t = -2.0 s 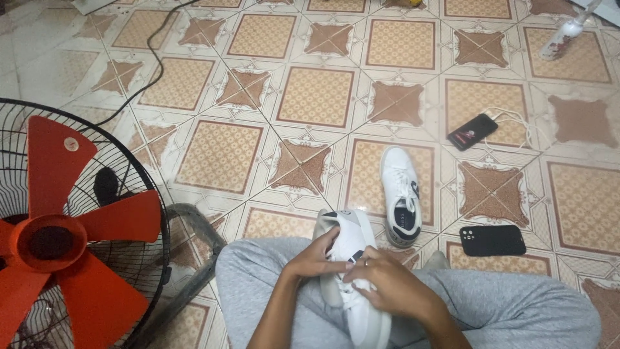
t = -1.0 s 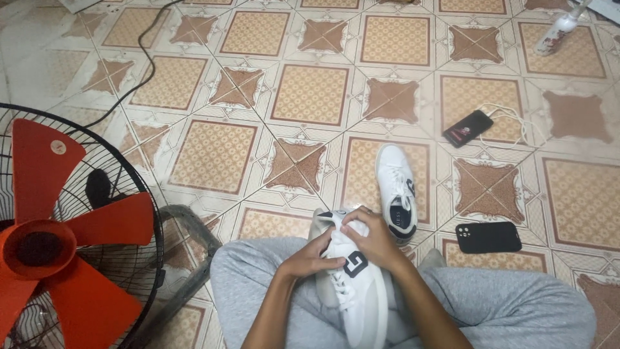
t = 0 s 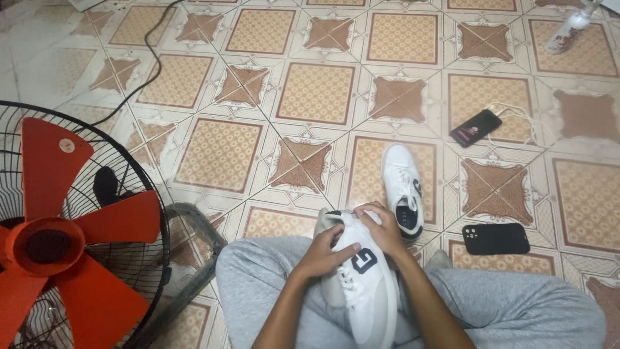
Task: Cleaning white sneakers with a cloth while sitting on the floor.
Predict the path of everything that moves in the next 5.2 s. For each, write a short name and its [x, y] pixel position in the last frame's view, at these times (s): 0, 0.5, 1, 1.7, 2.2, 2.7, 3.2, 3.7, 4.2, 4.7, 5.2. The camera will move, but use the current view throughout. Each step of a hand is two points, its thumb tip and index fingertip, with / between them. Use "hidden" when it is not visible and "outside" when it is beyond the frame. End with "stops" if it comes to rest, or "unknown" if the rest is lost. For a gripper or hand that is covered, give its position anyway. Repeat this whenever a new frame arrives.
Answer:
white cleaning cloth: [372, 217] [368, 229] hidden hidden hidden hidden [355, 263] [355, 257] [355, 252] [354, 246] [357, 245]
left hand: [364, 245]/[356, 239] [347, 229]/[350, 240] [336, 225]/[347, 241] [343, 226]/[350, 240] [353, 233]/[348, 244] [346, 230]/[343, 244] [347, 229]/[346, 245] [346, 229]/[346, 244] [345, 231]/[344, 245] [342, 229]/[348, 243] [346, 235]/[348, 243]
right hand: [357, 212]/[355, 208] [360, 236]/[362, 225] [348, 238]/[340, 238] [350, 242]/[345, 244] [352, 268]/[348, 270] [342, 267]/[338, 266] [346, 265]/[341, 266] [344, 256]/[339, 256] [343, 266]/[337, 267] [342, 248]/[335, 248] [347, 243]/[341, 245]

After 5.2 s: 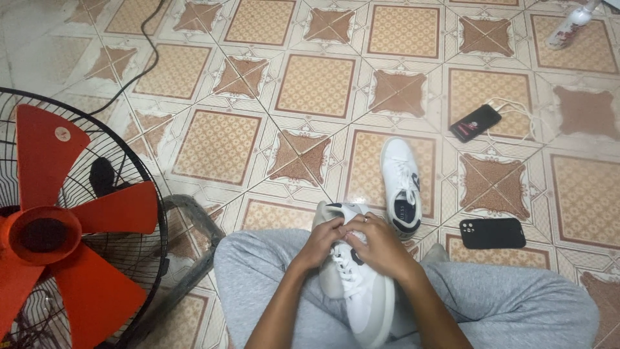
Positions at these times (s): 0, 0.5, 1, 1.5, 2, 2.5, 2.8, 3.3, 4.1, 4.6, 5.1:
white cleaning cloth: [357, 238] [366, 274] [360, 247] [367, 248] [360, 258] [364, 233] [371, 254] [371, 226] [373, 232] [368, 228] [370, 233]
right hand: [347, 235]/[341, 238] [353, 283]/[349, 285] [347, 250]/[340, 249] [355, 251]/[351, 251] [347, 264]/[344, 266] [355, 233]/[348, 230] [357, 262]/[356, 264] [359, 228]/[354, 226] [360, 235]/[358, 233] [355, 231]/[350, 228] [357, 237]/[352, 236]

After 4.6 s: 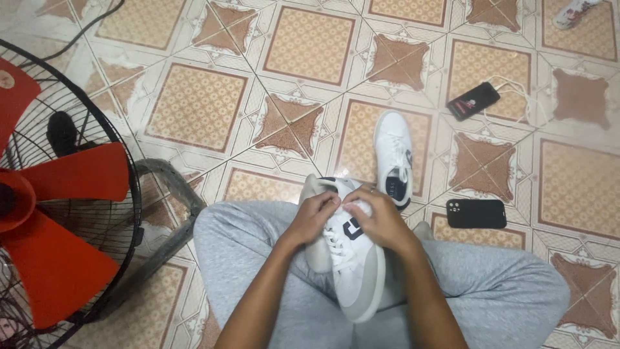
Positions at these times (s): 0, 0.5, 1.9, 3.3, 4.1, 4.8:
white cleaning cloth: [360, 207] [363, 213] [373, 197] [369, 189] [375, 189] [357, 187]
right hand: [347, 209]/[342, 207] [349, 217]/[344, 215] [358, 195]/[356, 191] [357, 186]/[360, 181] [367, 184]/[361, 181] [357, 192]/[349, 193]

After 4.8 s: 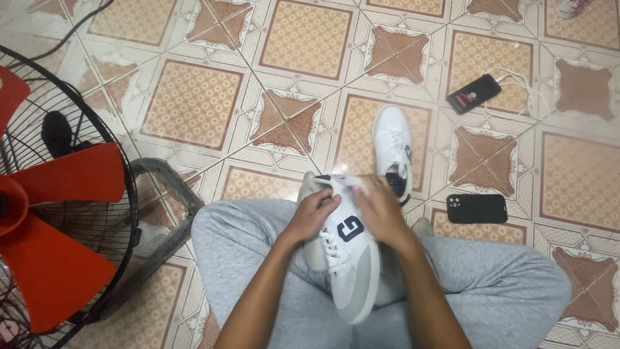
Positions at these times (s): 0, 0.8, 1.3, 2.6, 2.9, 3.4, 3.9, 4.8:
white cleaning cloth: [355, 183] hidden hidden [385, 194] [379, 181] [360, 194] [361, 204] [366, 205]
right hand: [355, 189]/[347, 189] [352, 189]/[336, 170] [352, 187]/[336, 173] [396, 181]/[410, 175] [380, 179]/[393, 177] [360, 202]/[351, 188] [353, 213]/[356, 209] [354, 209]/[365, 226]

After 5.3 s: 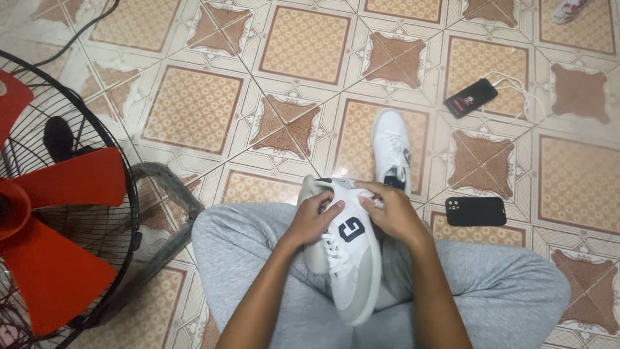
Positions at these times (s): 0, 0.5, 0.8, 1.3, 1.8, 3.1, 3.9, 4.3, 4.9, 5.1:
white cleaning cloth: [369, 199] [371, 211] [375, 205] [377, 211] [378, 213] [374, 206] stops
right hand: [359, 199]/[354, 188] [360, 213]/[356, 212] [361, 204]/[356, 203] [358, 217]/[354, 217] [358, 221]/[355, 221] [357, 206]/[357, 208] [357, 207]/[355, 208] [355, 206]/[354, 206] stops

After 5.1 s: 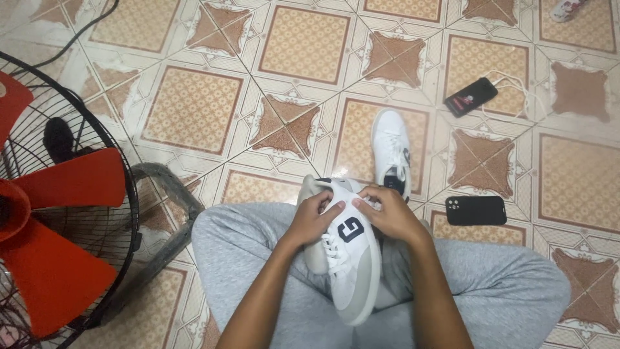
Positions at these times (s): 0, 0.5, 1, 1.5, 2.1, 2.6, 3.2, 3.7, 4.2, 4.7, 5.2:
right hand: [353, 202]/[351, 203] [352, 202]/[350, 203] [352, 202]/[351, 203] [352, 203]/[352, 205] [350, 205]/[348, 206] [352, 203]/[350, 204] [347, 211]/[345, 209] [352, 201]/[351, 200] [355, 194]/[355, 191] [354, 199]/[354, 197] [348, 210]/[346, 210]

